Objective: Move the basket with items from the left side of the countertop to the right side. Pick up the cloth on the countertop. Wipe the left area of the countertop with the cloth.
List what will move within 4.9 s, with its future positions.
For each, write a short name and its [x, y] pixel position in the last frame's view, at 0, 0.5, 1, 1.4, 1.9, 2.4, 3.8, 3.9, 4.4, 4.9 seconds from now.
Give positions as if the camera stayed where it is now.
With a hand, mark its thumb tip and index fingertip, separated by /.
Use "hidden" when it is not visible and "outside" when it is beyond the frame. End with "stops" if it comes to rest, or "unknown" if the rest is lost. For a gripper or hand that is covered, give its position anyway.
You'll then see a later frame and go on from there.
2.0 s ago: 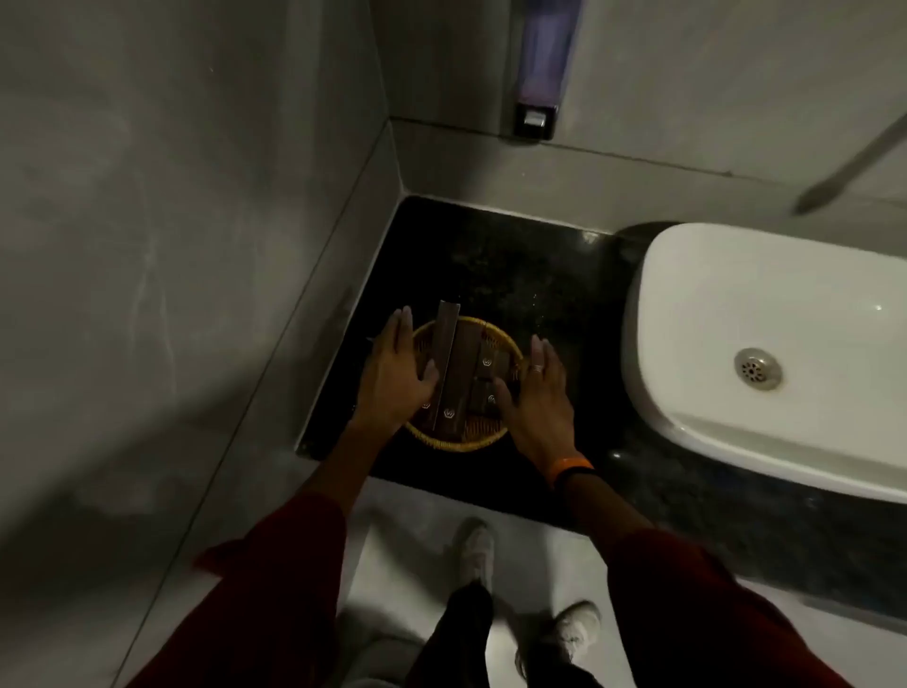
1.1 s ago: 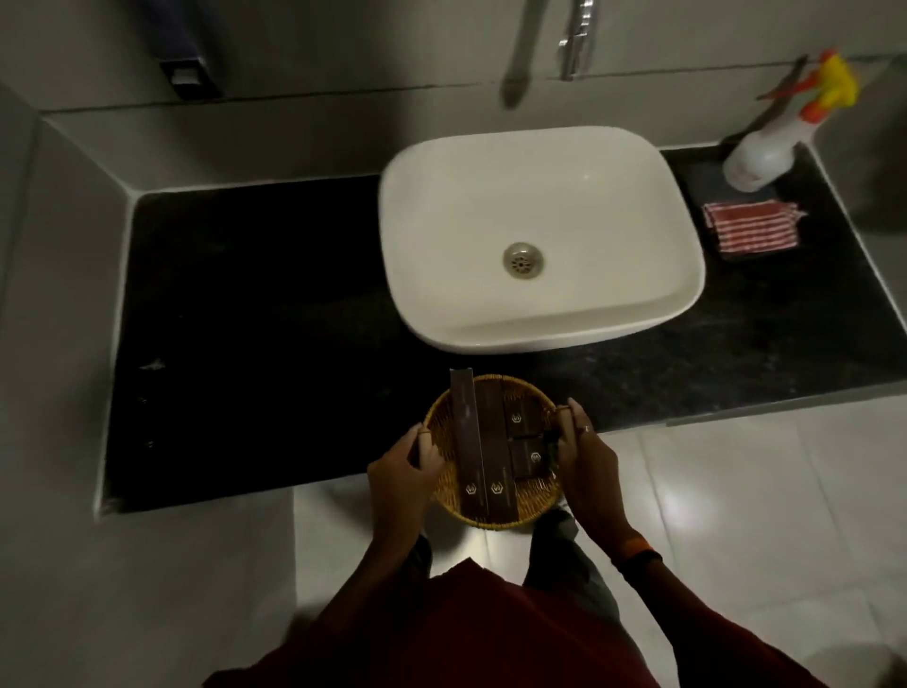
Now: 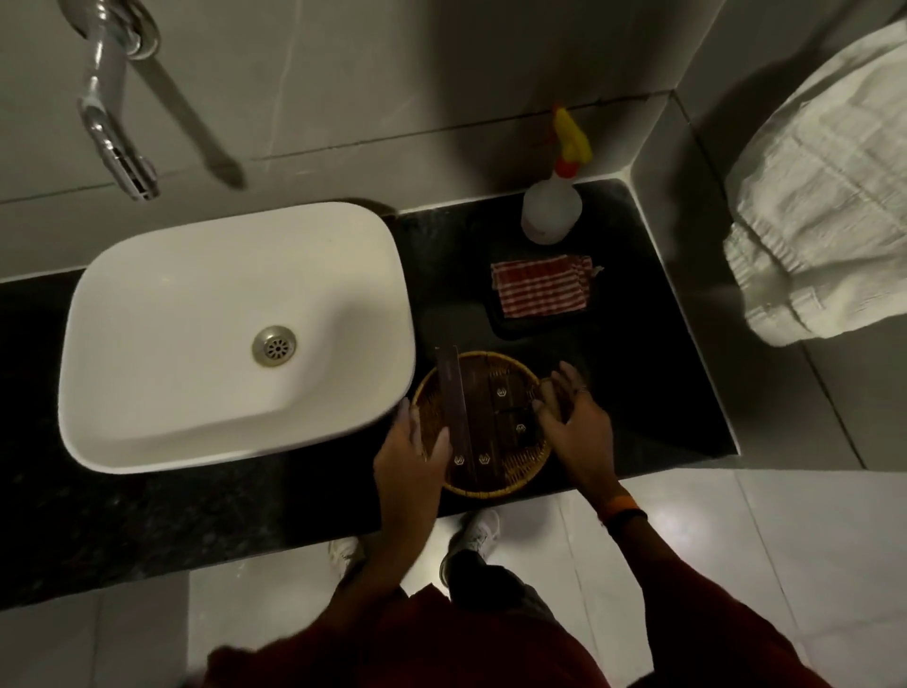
red and white checked cloth: [543, 285] [540, 281] [548, 280] [403, 479] [66, 587] [22, 560] [41, 383] [18, 385] [57, 377] outside
left hand: [445, 432]/[409, 401] [515, 292]/[507, 288] [521, 287]/[511, 278] [369, 475]/[350, 485] outside outside [43, 501]/[18, 461] [35, 501]/[11, 464] [65, 394]/[44, 357] outside
right hand: [537, 400]/[561, 366] [569, 282]/[589, 268] [577, 273]/[581, 268] [435, 467]/[444, 456] [78, 579]/[54, 550] [12, 526]/[16, 516] outside/[7, 349] outside/[12, 360] [12, 448]/[64, 408] [47, 482]/[84, 423]

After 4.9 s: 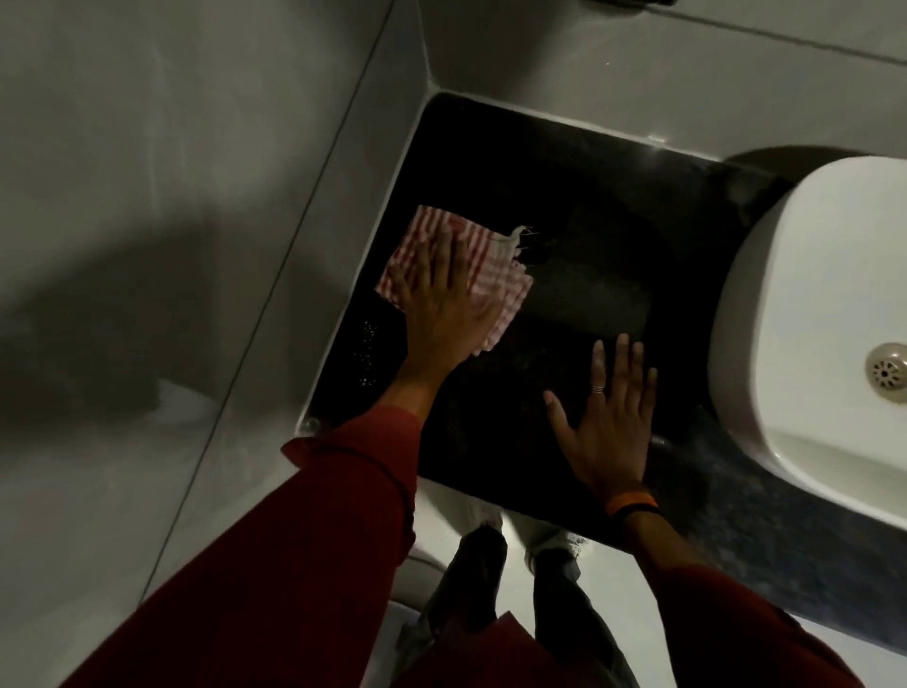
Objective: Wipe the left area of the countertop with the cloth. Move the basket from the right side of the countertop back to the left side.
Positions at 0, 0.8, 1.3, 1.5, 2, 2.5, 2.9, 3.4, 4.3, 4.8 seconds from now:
red and white checked cloth: [455, 277] [395, 415] [450, 432] [527, 459] [561, 524] [551, 459] [559, 370] [560, 250] [559, 263] [559, 263]
left hand: [499, 296]/[458, 243] [423, 404]/[364, 395] [368, 403]/[343, 373] [416, 415]/[390, 382] [472, 410]/[469, 376] [533, 430]/[513, 377] [514, 317]/[497, 293] [550, 290]/[562, 246] outside/[905, 563] outside
right hand: [553, 392]/[609, 346] [478, 435]/[511, 366] [415, 485]/[409, 427] [500, 514]/[488, 462] [574, 489]/[543, 473] [561, 468]/[589, 411] [611, 347]/[607, 344] [564, 296]/[577, 255] outside outside

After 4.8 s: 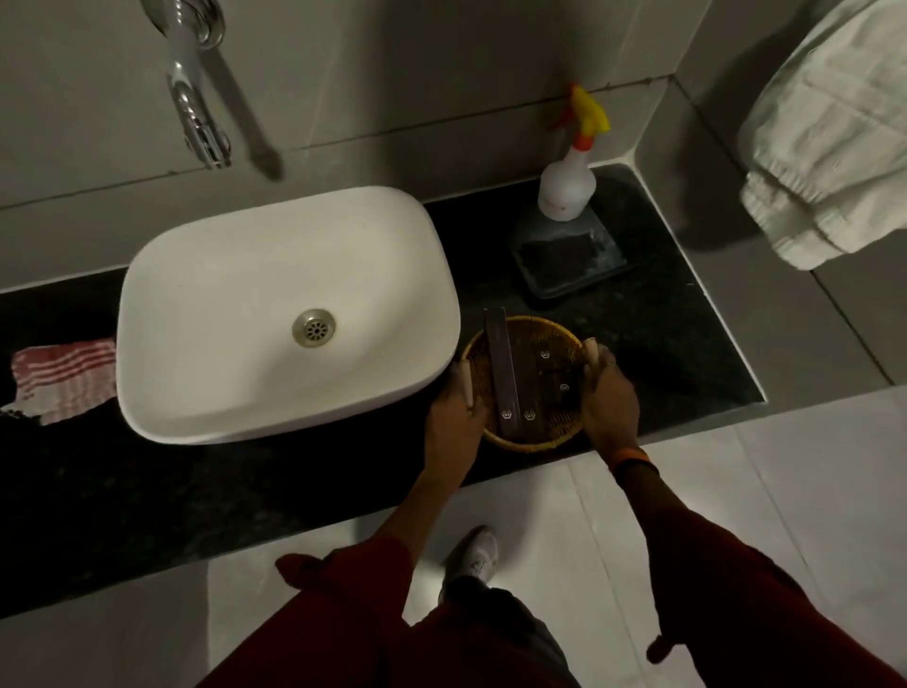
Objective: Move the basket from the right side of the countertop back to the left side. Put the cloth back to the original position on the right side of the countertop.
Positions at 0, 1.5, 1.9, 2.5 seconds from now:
round wicker basket with brown boxes: [526, 383] [78, 494] [58, 495] [58, 495]
red and white checked cloth: [64, 379] [64, 379] [72, 372] [28, 346]
left hand: [481, 399]/[462, 368] outside [21, 358]/[28, 371] outside/[4, 321]
right hand: [584, 365]/[592, 353] [96, 468]/[122, 449] [68, 355]/[115, 360] [32, 327]/[21, 343]

